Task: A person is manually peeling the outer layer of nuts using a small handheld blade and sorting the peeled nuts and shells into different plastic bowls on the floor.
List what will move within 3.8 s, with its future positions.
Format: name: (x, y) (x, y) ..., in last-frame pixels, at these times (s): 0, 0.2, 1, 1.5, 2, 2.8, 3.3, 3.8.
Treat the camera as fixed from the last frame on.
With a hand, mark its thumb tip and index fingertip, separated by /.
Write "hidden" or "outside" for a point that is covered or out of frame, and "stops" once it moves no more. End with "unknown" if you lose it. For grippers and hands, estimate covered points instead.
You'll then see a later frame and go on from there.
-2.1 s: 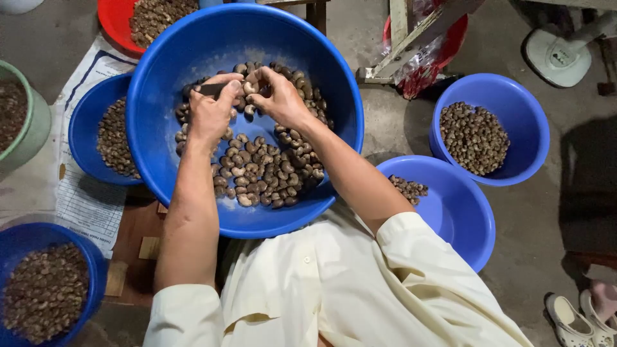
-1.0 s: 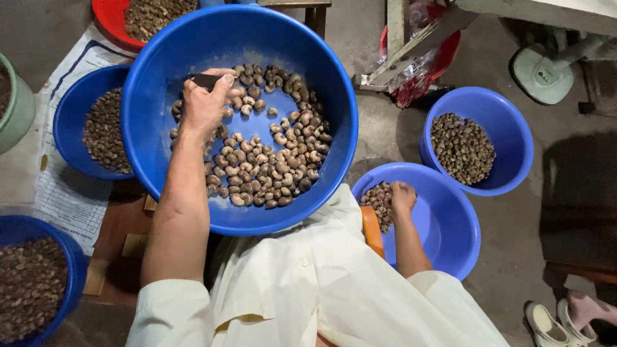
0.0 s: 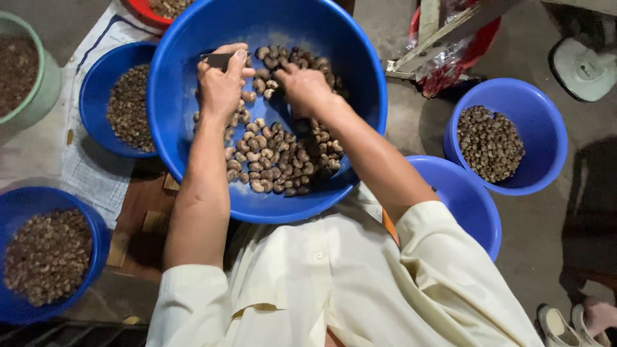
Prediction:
small dark blade: (219, 60) (222, 57) (232, 66) (229, 64) stops
left hand: (241, 55)/(245, 48) (244, 52)/(248, 46) (259, 62)/(263, 54) stops
right hand: (295, 94)/(284, 74) (289, 90)/(283, 78) (276, 58)/(267, 56) (272, 65)/(268, 52) (273, 65)/(264, 54) (274, 62)/(265, 55) (270, 71)/(266, 59) (271, 70)/(268, 59)

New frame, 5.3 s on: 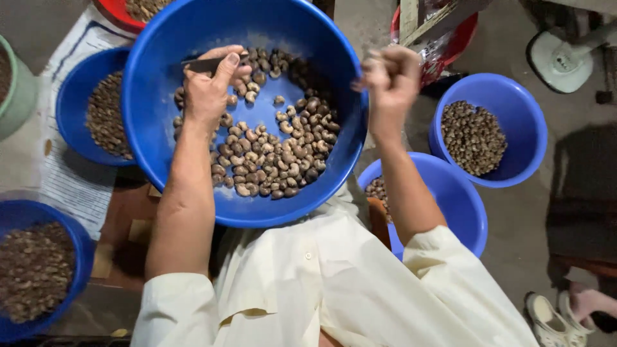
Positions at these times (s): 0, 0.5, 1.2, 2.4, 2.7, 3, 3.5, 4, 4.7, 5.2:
small dark blade: (206, 66) (215, 67) (223, 71) (203, 62) (211, 65) (214, 66) (204, 67) (207, 66) (207, 66) (196, 62)
brown cashew nut: hidden hidden hidden (251, 58) (253, 63) (253, 66) (247, 66) (249, 66) (249, 66) (236, 55)
left hand: (235, 58)/(238, 48) (242, 65)/(245, 59) (245, 71)/(250, 62) (233, 52)/(238, 46) (241, 59)/(244, 52) (246, 64)/(249, 58) (234, 61)/(239, 58) (240, 64)/(243, 59) (240, 65)/(242, 58) (226, 53)/(228, 46)
right hand: (374, 66)/(386, 52) (412, 177)/(418, 180) (315, 118)/(303, 96) (260, 60)/(264, 39) (257, 66)/(266, 40) (258, 71)/(270, 34) (260, 135)/(216, 136) (336, 331)/(252, 340) (426, 313)/outside (255, 50)/(252, 29)

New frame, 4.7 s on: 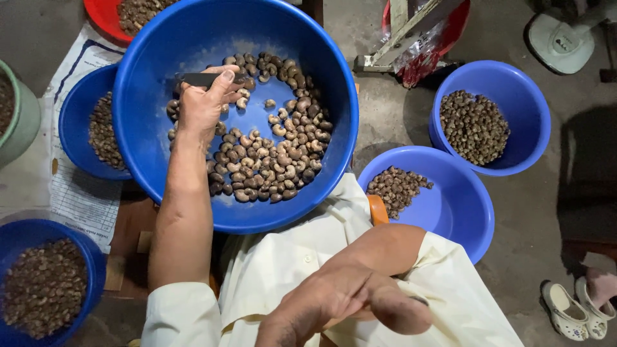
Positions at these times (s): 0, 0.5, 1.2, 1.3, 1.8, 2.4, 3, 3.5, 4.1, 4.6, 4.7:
small dark blade: (200, 79) (189, 76) (211, 83) stops
brown cashew nut: (240, 76) (227, 66) (248, 81) stops
left hand: (231, 76)/(234, 69) (217, 65)/(219, 58) (241, 74)/(244, 70) (241, 74)/(244, 70) (242, 75)/(246, 70) (241, 77)/(246, 72) (241, 77)/(247, 72) (242, 77)/(246, 70) (237, 75)/(241, 69) (235, 75)/(239, 67) (239, 79)/(243, 71)
right hand: (415, 314)/outside (240, 61)/(237, 42) (244, 85)/(250, 68) (246, 84)/(252, 72) (253, 85)/(258, 73) (249, 82)/(256, 74) (254, 86)/(256, 72) (251, 86)/(259, 76) stops

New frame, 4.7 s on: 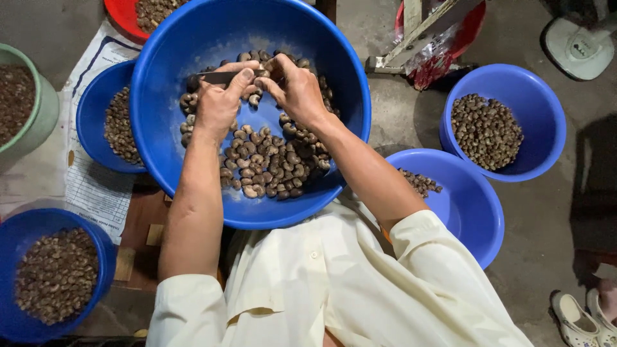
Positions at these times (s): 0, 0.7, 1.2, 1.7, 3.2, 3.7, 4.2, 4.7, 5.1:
brown cashew nut: (262, 74) (260, 71) (258, 70) (258, 72) (256, 70) (270, 63) (414, 107) hidden hidden
left hand: (250, 73)/(255, 65) (246, 71)/(250, 62) (247, 70)/(250, 62) (248, 71)/(253, 63) (245, 69)/(250, 60) (239, 66)/(242, 57) (240, 68)/(244, 59) (245, 72)/(249, 67) (251, 74)/(254, 68)
right hand: (260, 81)/(270, 74) (260, 79)/(260, 70) (262, 71)/(258, 64) (260, 76)/(259, 65) (262, 71)/(258, 67) (269, 72)/(268, 60) (410, 111)/(418, 102) (420, 157)/(427, 152) (356, 96)/(354, 77)

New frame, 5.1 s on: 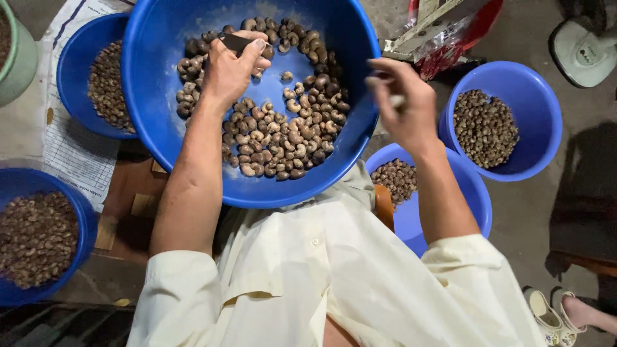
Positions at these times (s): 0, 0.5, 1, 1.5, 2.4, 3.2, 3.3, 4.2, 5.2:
small dark blade: (237, 43) (242, 45) (244, 47) (239, 45) (217, 40) (228, 45) (228, 45) (226, 45) (230, 47)
left hand: (260, 44)/(264, 39) (263, 48)/(267, 41) (263, 50)/(268, 45) (259, 48)/(263, 40) (250, 33)/(252, 25) (261, 42)/(267, 36) (261, 42)/(266, 36) (260, 43)/(264, 35) (261, 47)/(267, 38)
right hand: (372, 82)/(373, 61) (315, 80)/(313, 75) (317, 78)/(318, 74) (318, 75)/(318, 68) (271, 40)/(268, 31) (268, 51)/(270, 38) (269, 52)/(270, 38) (268, 53)/(275, 46) (269, 59)/(275, 43)

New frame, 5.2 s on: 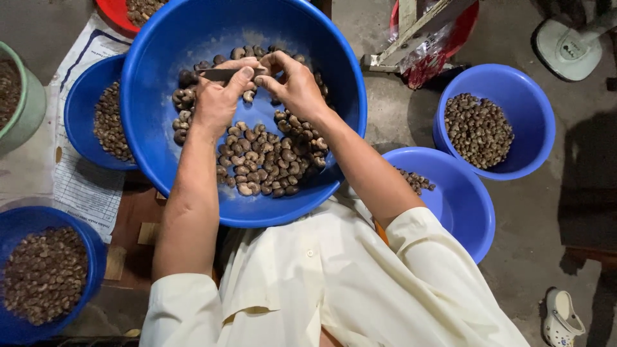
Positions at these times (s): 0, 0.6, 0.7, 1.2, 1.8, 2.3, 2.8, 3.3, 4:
small dark blade: (222, 74) (225, 76) (225, 76) (219, 73) (210, 71) (210, 70) (212, 70) (216, 70) hidden
brown cashew nut: (260, 72) (263, 75) (263, 75) (260, 71) (258, 68) (260, 66) (300, 47) hidden hidden
left hand: (250, 71)/(255, 62) (253, 73)/(258, 67) (253, 73)/(257, 67) (250, 69)/(254, 62) (241, 66)/(247, 57) (243, 65)/(249, 57) (242, 64)/(243, 55) (237, 68)/(239, 62) (235, 62)/(244, 69)
right hand: (259, 81)/(263, 66) (265, 84)/(266, 64) (264, 83)/(266, 64) (262, 77)/(265, 64) (264, 64)/(253, 56) (261, 72)/(254, 57) (299, 51)/(295, 41) (398, 162)/(398, 162) (285, 156)/(266, 139)

